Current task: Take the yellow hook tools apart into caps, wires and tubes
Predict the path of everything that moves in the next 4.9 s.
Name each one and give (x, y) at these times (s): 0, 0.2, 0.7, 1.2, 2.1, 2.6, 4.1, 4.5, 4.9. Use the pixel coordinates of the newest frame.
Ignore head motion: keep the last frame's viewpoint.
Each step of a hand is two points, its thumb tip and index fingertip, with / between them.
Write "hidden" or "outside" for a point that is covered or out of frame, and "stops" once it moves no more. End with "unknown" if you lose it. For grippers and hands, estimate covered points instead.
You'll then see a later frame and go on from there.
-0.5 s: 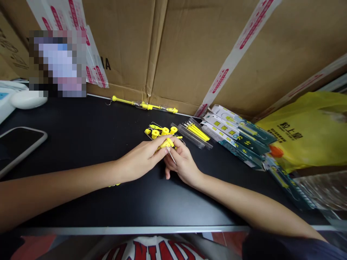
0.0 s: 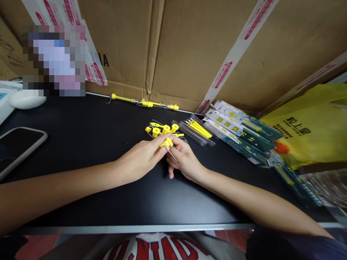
yellow plunger rod with metal tip: (114, 184) (114, 184) (114, 183) (114, 179) (115, 177) (116, 177) (113, 179) (109, 162) (99, 151)
clear plastic tube: hidden hidden hidden hidden hidden hidden hidden (128, 147) (122, 132)
yellow end cap: (167, 142) (167, 143) (167, 142) (168, 144) (170, 145) (170, 144) (171, 145) (155, 120) (146, 110)
bent wire clip: (171, 154) (171, 154) (171, 154) (172, 155) (173, 156) (173, 155) (175, 136) (176, 133) (141, 144)
flat yellow link piece: hidden hidden hidden hidden hidden hidden hidden (121, 152) (131, 125)
left hand: (167, 147)/(173, 135) (167, 147)/(173, 135) (170, 146)/(171, 134) (169, 146)/(171, 134) (172, 149)/(172, 133) (169, 146)/(172, 134) (170, 150)/(168, 130) (157, 122)/(156, 127) (148, 108)/(150, 115)
right hand: (164, 145)/(162, 145) (163, 147)/(163, 146) (164, 147)/(164, 147) (164, 145)/(162, 147) (167, 146)/(163, 148) (167, 146)/(162, 147) (177, 138)/(167, 138) (179, 132)/(170, 132) (143, 149)/(145, 140)

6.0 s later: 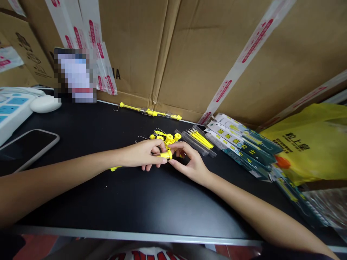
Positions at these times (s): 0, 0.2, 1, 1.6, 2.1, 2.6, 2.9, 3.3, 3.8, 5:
yellow plunger rod with metal tip: (114, 169) (114, 168) (112, 166) (110, 147) (112, 145) (113, 146) (113, 146) (113, 146) (113, 146) (129, 154)
yellow end cap: (167, 155) (167, 155) (177, 146) (173, 152) (176, 148) (172, 152) (172, 151) (169, 134) (154, 131) hidden
flat yellow link piece: hidden hidden hidden (153, 157) (154, 155) (152, 154) (151, 154) (149, 154) (149, 154) (160, 158)
left hand: (169, 160)/(165, 156) (169, 161)/(164, 156) (165, 159)/(162, 156) (160, 163)/(160, 155) (165, 154)/(164, 150) (166, 155)/(165, 153) (163, 154)/(163, 153) (149, 130)/(148, 130) (150, 140)/(147, 139) (143, 157)/(145, 149)
right hand: (169, 160)/(168, 148) (169, 161)/(168, 152) (178, 146)/(177, 143) (176, 156)/(175, 152) (178, 146)/(180, 146) (174, 153)/(176, 150) (174, 153)/(177, 149) (169, 136)/(170, 130) (152, 131)/(150, 127) (173, 162)/(173, 158)

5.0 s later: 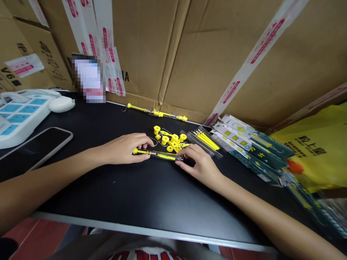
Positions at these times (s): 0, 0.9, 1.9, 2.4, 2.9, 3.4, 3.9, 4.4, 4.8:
yellow plunger rod with metal tip: (136, 152) (148, 149) (144, 148) (147, 147) (146, 150) (147, 153) (161, 153) (160, 153) (158, 153)
clear plastic tube: (166, 156) (174, 148) (186, 141) (246, 127) (203, 140) (202, 141) (203, 145) stops
flat yellow link piece: (166, 157) (174, 148) (171, 143) (166, 145) (164, 153) (165, 156) (176, 155) (176, 156) (174, 153)
left hand: (149, 155)/(152, 148) (149, 151)/(145, 151) (152, 150)/(148, 152) (153, 149)/(149, 153) (153, 153)/(148, 156) (154, 155)/(151, 157) (166, 157)/(160, 163) (167, 156)/(171, 149) (163, 154)/(166, 152)
right hand: (178, 161)/(178, 157) (192, 149)/(194, 150) (209, 140)/(206, 134) (254, 113)/(240, 113) (203, 133)/(202, 129) (203, 128)/(203, 128) (175, 165)/(172, 160) (174, 163)/(180, 163) (179, 155)/(179, 159)

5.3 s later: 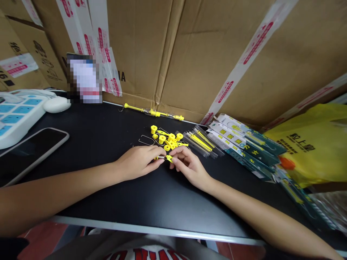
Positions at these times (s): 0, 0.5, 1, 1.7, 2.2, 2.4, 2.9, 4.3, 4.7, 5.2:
yellow plunger rod with metal tip: (157, 157) (161, 158) (155, 158) (156, 157) (156, 157) (156, 157) (156, 157) (157, 153) (155, 155) (166, 164)
flat yellow link piece: (169, 158) (169, 159) (168, 159) (170, 161) (171, 165) (170, 166) (169, 160) (181, 143) (181, 145) hidden
left hand: (162, 160)/(164, 158) (163, 160)/(163, 160) (164, 160)/(163, 160) (163, 160)/(165, 159) (163, 161)/(162, 161) (163, 161)/(163, 161) (161, 159)/(162, 158) (161, 156)/(160, 153) (156, 158)/(161, 155) (164, 181)/(173, 188)
right hand: (173, 160)/(171, 158) (172, 163)/(171, 161) (170, 163)/(170, 164) (171, 159)/(171, 164) (168, 169)/(170, 166) (168, 169)/(170, 168) (168, 166)/(170, 168) (183, 145)/(181, 145) (184, 143)/(182, 142) (177, 151)/(168, 149)

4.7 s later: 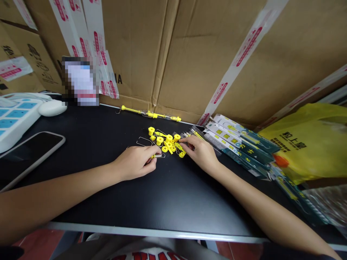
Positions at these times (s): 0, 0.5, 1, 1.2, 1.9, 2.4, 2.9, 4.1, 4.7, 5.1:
yellow plunger rod with metal tip: (153, 157) (164, 165) (172, 165) (178, 163) (176, 167) (190, 156) (168, 163) (172, 160) (161, 159) (157, 151)
thin wire hook: hidden hidden (176, 148) (182, 142) (181, 145) (191, 133) (180, 145) (181, 151) (174, 154) (169, 159)
left hand: (155, 159)/(159, 156) (162, 183)/(171, 189) (164, 184)/(171, 193) (150, 151)/(161, 151) (150, 145)/(149, 145) (149, 184)/(158, 156) outside (174, 176)/(180, 166) (164, 160)/(171, 157) (159, 153)/(164, 147)
right hand: (182, 144)/(179, 143) (175, 152)/(166, 151) (180, 149)/(173, 151) (185, 143)/(182, 149) (185, 144)/(181, 150) (196, 134)/(192, 142) (180, 150)/(179, 150) (177, 156)/(180, 157) (176, 152)/(176, 158) (170, 162)/(171, 170)

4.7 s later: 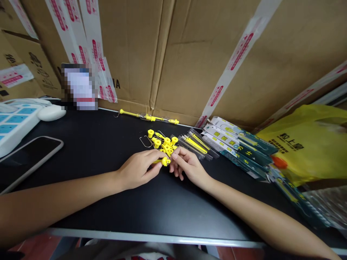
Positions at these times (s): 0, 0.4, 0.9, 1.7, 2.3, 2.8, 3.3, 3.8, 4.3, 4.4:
yellow plunger rod with metal tip: (158, 162) (154, 154) (158, 160) (165, 165) (165, 164) (165, 162) (165, 160) (164, 165) stops
thin wire hook: (171, 157) (166, 162) (165, 166) (168, 173) (167, 172) (167, 170) (165, 166) (167, 173) (166, 171) (165, 171)
left hand: (161, 163)/(168, 160) (156, 156)/(162, 150) (161, 175)/(165, 159) (168, 181)/(162, 164) (168, 178)/(163, 168) (165, 173)/(162, 166) (164, 171)/(162, 166) (169, 181)/(159, 167) (169, 180)/(156, 168) (169, 180)/(156, 168)
right hand: (173, 155)/(174, 161) (167, 165)/(169, 173) (164, 170)/(166, 171) (170, 158)/(173, 163) (170, 156)/(172, 162) (168, 154)/(170, 163) (169, 153)/(170, 160) (166, 157)/(172, 165) (165, 157)/(169, 167) (164, 158)/(167, 170)

